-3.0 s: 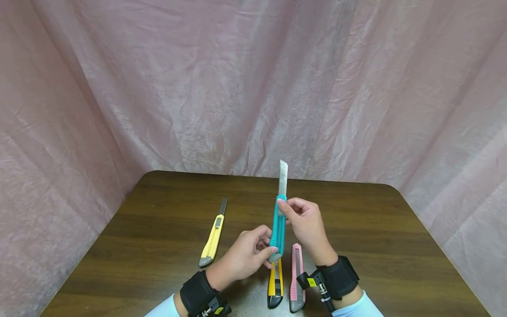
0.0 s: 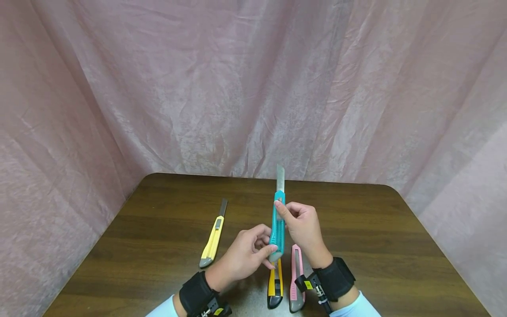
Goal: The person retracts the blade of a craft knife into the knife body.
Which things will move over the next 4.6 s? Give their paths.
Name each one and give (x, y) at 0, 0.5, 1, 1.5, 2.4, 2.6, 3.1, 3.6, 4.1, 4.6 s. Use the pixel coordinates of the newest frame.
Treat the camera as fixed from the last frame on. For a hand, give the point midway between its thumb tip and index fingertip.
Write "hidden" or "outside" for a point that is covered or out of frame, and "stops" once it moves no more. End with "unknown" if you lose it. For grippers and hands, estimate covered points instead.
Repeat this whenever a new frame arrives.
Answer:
left hand: (275, 244) (274, 242) (274, 241) (272, 240) (271, 238) (271, 238) stops

